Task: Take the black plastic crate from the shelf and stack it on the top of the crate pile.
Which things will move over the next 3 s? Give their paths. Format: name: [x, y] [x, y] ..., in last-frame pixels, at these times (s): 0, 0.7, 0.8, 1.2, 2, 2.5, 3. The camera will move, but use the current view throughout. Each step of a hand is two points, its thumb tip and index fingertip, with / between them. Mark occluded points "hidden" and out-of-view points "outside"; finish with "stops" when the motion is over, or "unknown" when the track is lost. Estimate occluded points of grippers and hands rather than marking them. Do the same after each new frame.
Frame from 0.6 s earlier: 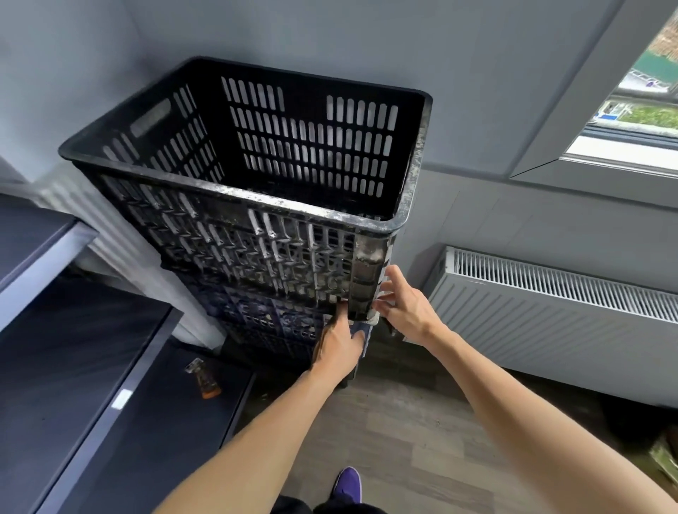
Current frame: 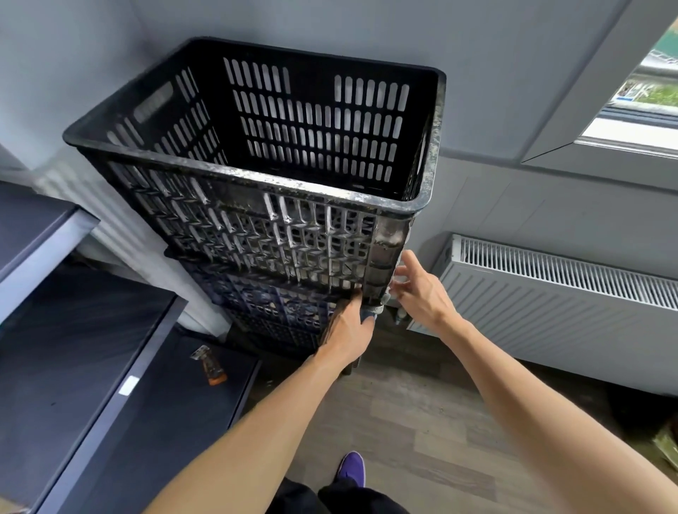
black plastic crate: [278, 172] [275, 177] [277, 179] [278, 181] [285, 188] stops
left hand: [372, 313]/[362, 284] [373, 319]/[366, 294] [374, 322]/[366, 294] [367, 314]/[360, 297] [342, 318]/[337, 293] [342, 332]/[338, 297] [340, 350]/[341, 308]
right hand: [399, 285]/[397, 269] [389, 303]/[391, 273] [382, 303]/[391, 276] [390, 303]/[396, 281] [385, 301]/[394, 283] [388, 298]/[396, 282] [389, 312]/[396, 285]

